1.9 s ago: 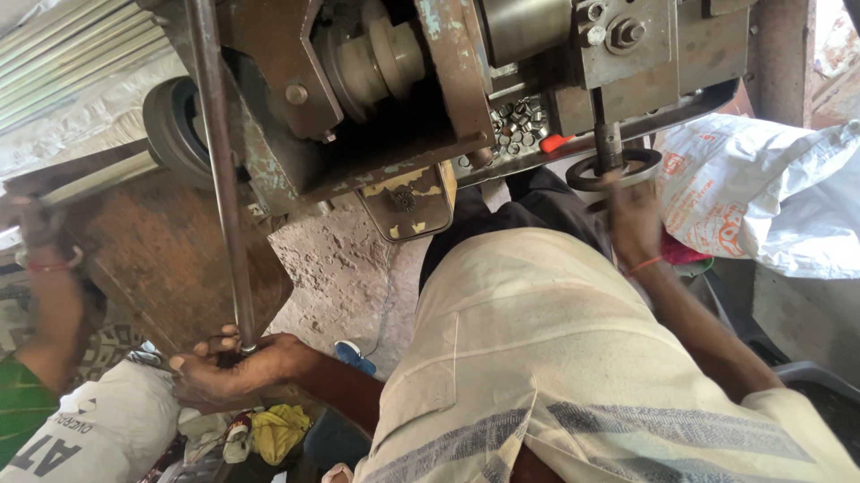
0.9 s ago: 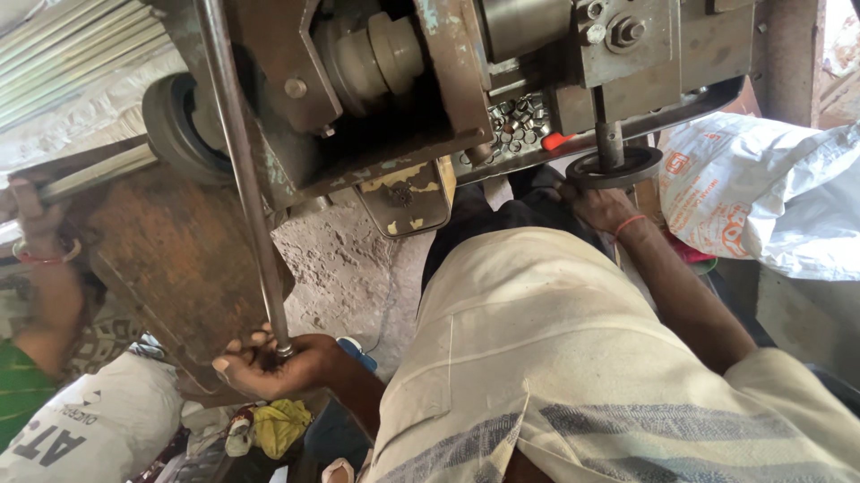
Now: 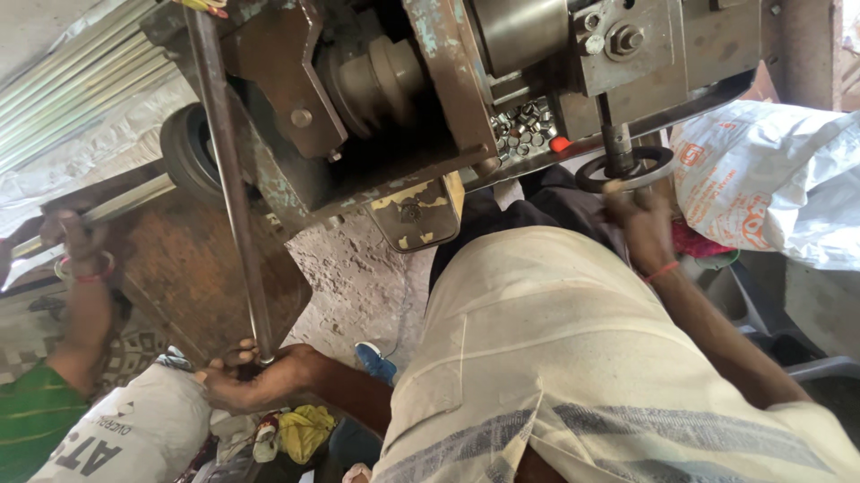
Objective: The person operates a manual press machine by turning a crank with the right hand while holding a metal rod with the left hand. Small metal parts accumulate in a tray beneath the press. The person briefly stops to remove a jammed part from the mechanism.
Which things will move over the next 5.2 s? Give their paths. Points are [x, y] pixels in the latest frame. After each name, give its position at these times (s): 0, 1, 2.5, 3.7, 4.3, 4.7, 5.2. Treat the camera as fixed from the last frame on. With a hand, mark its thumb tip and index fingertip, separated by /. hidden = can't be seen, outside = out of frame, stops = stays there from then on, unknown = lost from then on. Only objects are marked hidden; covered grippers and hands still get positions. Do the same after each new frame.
long steel lever: [231, 181] [233, 180] [241, 182] [235, 182] [233, 182] [227, 181] [268, 187]
left hand: [200, 376]/[213, 363] [196, 373]/[216, 359] [203, 389]/[212, 366] [206, 388]/[218, 364] [201, 385]/[210, 365] [194, 377]/[203, 359] [301, 347]/[274, 371]
right hand: [609, 186]/[600, 193] [705, 138]/[666, 185] [636, 205]/[622, 202] [709, 141]/[666, 184] [682, 156]/[650, 189] [632, 187]/[632, 190] [636, 174]/[647, 170]

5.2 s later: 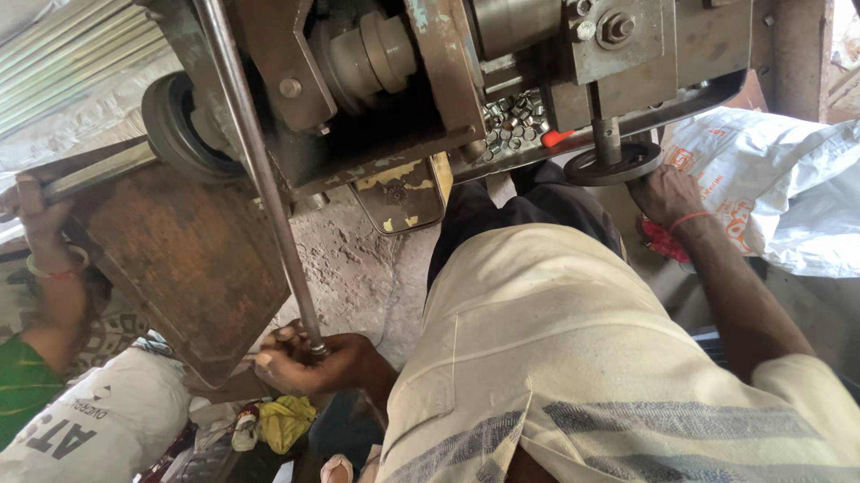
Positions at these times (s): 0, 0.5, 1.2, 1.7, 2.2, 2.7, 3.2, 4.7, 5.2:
long steel lever: [261, 168] [248, 170] [260, 187] [267, 182] [268, 186] [268, 171] [288, 155] [285, 156] [280, 162]
black crank handwheel: [613, 164] [613, 163] [608, 147] [606, 151] [603, 155] [601, 153] [602, 183] stops
left hand: [290, 333]/[262, 357] [276, 335]/[239, 348] [252, 322]/[266, 306] [286, 282]/[226, 348] [275, 291]/[224, 322] [294, 273]/[281, 261] [328, 234]/[302, 223] [320, 245]/[295, 239] [330, 255]/[307, 251]
right hand: [631, 172]/[642, 169] [602, 183]/[598, 172] [625, 153]/[630, 165] [629, 157]/[632, 172] [570, 189]/[576, 196] [634, 185]/[649, 179] outside outside outside

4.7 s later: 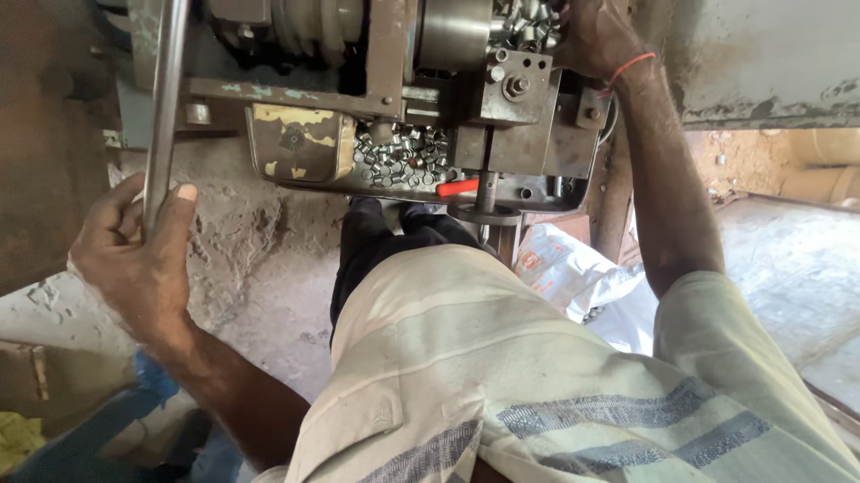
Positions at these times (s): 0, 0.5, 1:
left hand: [179, 195]/[145, 180] [187, 213]/[155, 202] [191, 209]/[163, 206]
right hand: [555, 56]/[567, 30] [529, 20]/[548, 3] [527, 17]/[542, 0]

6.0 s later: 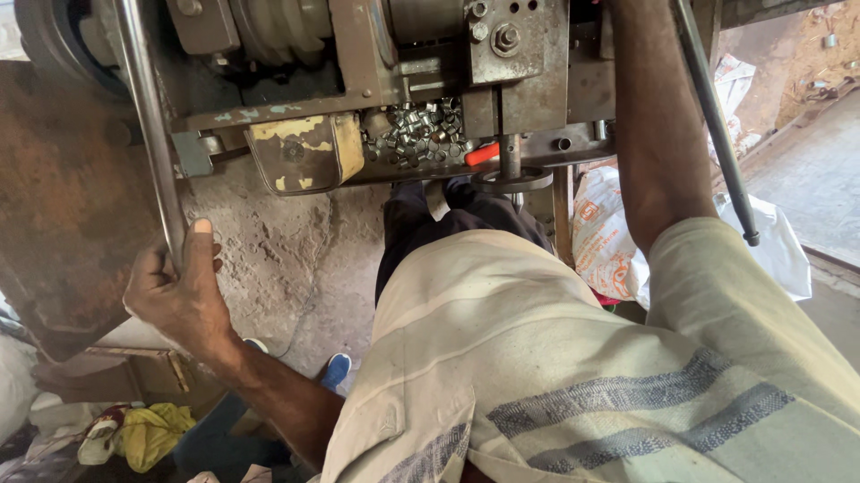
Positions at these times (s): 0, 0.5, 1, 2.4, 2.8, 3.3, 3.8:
long steel lever: [148, 107] [164, 124] [152, 115] [165, 139] [171, 144] [129, 147] [129, 116]
small shiny metal ring: hidden hidden hidden [432, 119] [520, 114] [574, 111] hidden

